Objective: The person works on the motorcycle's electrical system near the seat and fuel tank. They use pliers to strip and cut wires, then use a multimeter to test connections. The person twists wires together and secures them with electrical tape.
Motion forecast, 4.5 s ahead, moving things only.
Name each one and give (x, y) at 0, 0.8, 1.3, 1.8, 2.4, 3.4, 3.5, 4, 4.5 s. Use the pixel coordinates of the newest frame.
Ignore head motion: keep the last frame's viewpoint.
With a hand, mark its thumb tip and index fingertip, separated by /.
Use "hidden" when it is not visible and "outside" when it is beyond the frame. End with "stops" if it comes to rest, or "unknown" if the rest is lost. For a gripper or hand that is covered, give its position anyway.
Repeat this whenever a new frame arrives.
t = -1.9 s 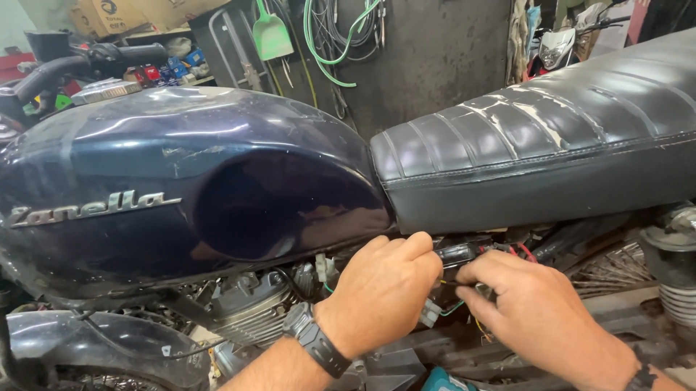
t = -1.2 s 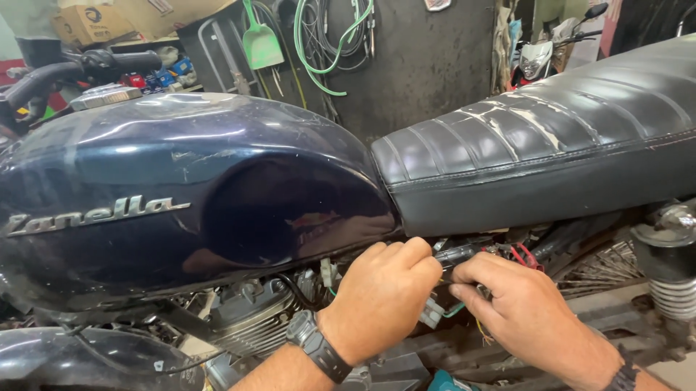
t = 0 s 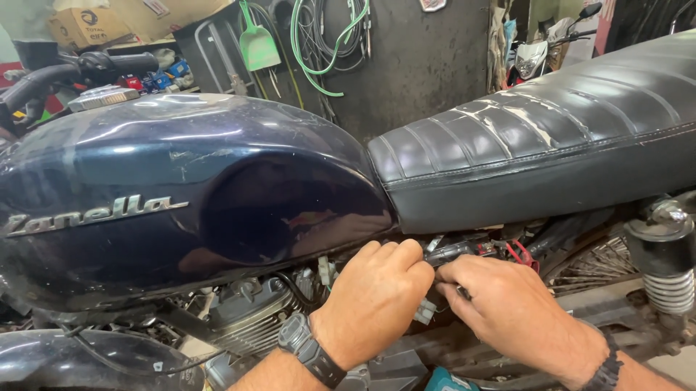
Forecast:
thin yellow wire: (439, 280) (443, 281) (468, 282) (466, 279) (479, 280) (464, 288) (461, 284) (484, 290) (477, 293)
left hand: (402, 277)/(406, 294) (409, 278)/(424, 276) (439, 271)/(434, 294) (431, 269)/(431, 286) (465, 273)/(456, 287) (426, 274)/(422, 290) (423, 270)/(421, 284) (473, 277)/(459, 295) (459, 280)/(447, 298)
right hand: (446, 290)/(447, 285) (451, 293)/(449, 279) (482, 294)/(483, 284) (482, 293)/(475, 292) (479, 286)/(471, 291) (481, 301)/(480, 294) (482, 301)/(482, 294) (489, 298)/(500, 296) (491, 307)/(500, 305)

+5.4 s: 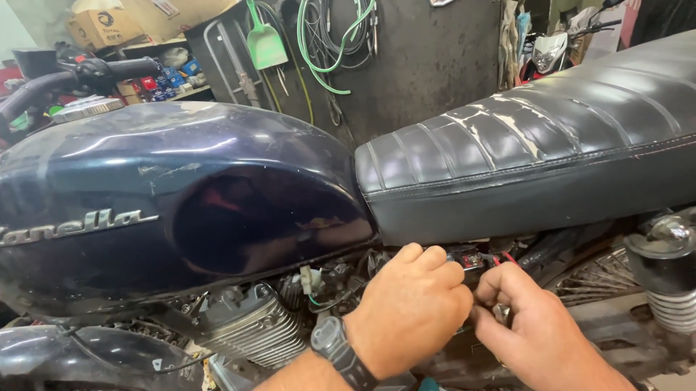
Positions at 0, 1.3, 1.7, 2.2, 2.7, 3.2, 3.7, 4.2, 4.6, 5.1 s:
orange-handled pliers: (503, 316) (515, 316) (518, 314) (522, 310) (526, 306) (480, 309) (448, 292) (450, 297) (455, 297) hidden
thin yellow wire: hidden (428, 281) (429, 287) (461, 297) (428, 282) (422, 280) (412, 286) (415, 282) (416, 286) (401, 288)
left hand: (454, 297)/(442, 316) (394, 301)/(393, 280) (389, 283)/(391, 282) (395, 284)/(397, 286) (395, 284)/(400, 282) (404, 277)/(409, 260) (402, 288)/(403, 263) (404, 286)/(413, 283) (392, 292)/(401, 292) (407, 308)/(404, 310)
right hand: (477, 317)/(485, 308) (477, 311)/(471, 289) (484, 343)/(466, 318) (510, 325)/(514, 319) (482, 294)/(476, 297) (445, 287)/(453, 279) (422, 294)/(435, 276) (425, 295)/(432, 278) (424, 295)/(417, 297) (429, 296)/(430, 306)

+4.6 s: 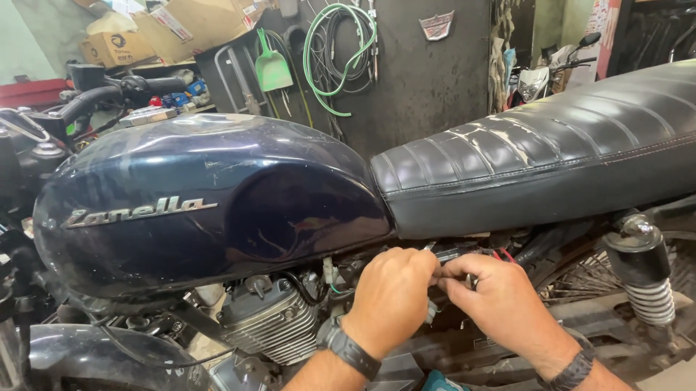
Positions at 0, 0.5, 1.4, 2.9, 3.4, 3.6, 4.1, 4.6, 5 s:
orange-handled pliers: (473, 285) hidden hidden (464, 309) (468, 306) (467, 308) (462, 310) (465, 307) (475, 311)
thin yellow wire: (438, 276) (425, 278) (425, 281) (412, 264) (438, 274) (436, 275) (434, 285) (441, 284) (448, 283)
left hand: (417, 282)/(425, 281) (432, 294)/(429, 296) (434, 297)/(428, 297) (428, 297)/(450, 272) (438, 278)/(444, 268) (430, 273)/(440, 263) (418, 288)/(440, 269) (417, 283)/(412, 295) (433, 277)/(420, 294)
right hand: (445, 284)/(439, 286) (449, 285)/(450, 295) (447, 292)/(449, 293) (448, 293)/(449, 293) (453, 287)/(443, 291) (448, 286)/(441, 292) (449, 296)/(444, 295) (451, 293)/(444, 294) (451, 281)/(449, 290)

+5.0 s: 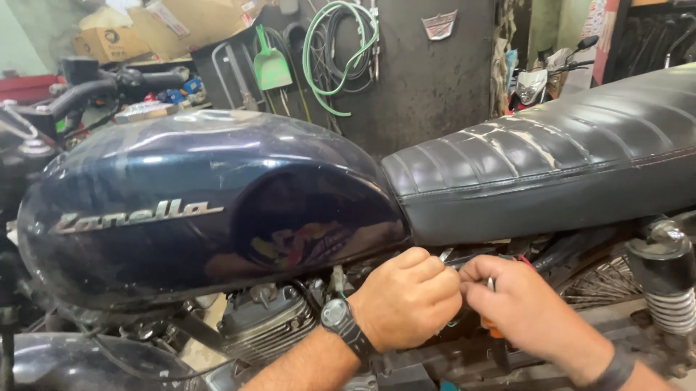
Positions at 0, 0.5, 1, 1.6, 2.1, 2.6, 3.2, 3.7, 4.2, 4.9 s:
orange-handled pliers: (494, 321) (516, 321) (514, 324) (496, 319) (474, 326) (468, 336) (472, 313) (493, 333) (474, 328) (489, 310)
thin yellow wire: (466, 293) (477, 292) (479, 294) (461, 290) (451, 290) (439, 295) hidden hidden hidden (450, 289)
left hand: (455, 288)/(439, 305) (476, 282)/(453, 295) (481, 280)/(458, 298) (437, 291)/(435, 295) (436, 291)/(438, 300) (426, 289)/(429, 305) (422, 290)/(420, 299) (429, 285)/(424, 297) (436, 284)/(428, 297) (431, 294)/(439, 289)
right hand: (467, 289)/(465, 299) (473, 282)/(470, 291) (474, 284)/(465, 286) (480, 289)/(478, 296) (463, 290)/(462, 299) (448, 298)/(451, 302) (452, 303)/(457, 312) (461, 293)/(461, 297) (453, 289)/(453, 291) (466, 300)/(465, 303)

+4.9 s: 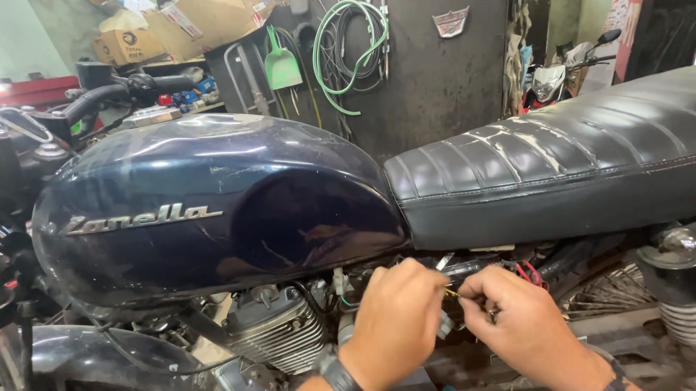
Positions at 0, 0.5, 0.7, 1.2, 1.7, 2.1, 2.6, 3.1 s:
orange-handled pliers: (493, 315) (488, 323) (488, 324) (490, 290) (483, 325) (491, 313) stops
left hand: (433, 297)/(441, 292) (443, 291)/(448, 299) (437, 290)/(445, 299) (448, 280)/(444, 300) (434, 286)/(438, 298) (442, 288)/(441, 291) stops
right hand: (469, 304)/(468, 307) (468, 292)/(469, 297) (467, 295)/(469, 298) (476, 295)/(476, 302) (475, 289)/(474, 307) (473, 294)/(471, 291) (474, 300)/(476, 299) (474, 293)/(478, 295)

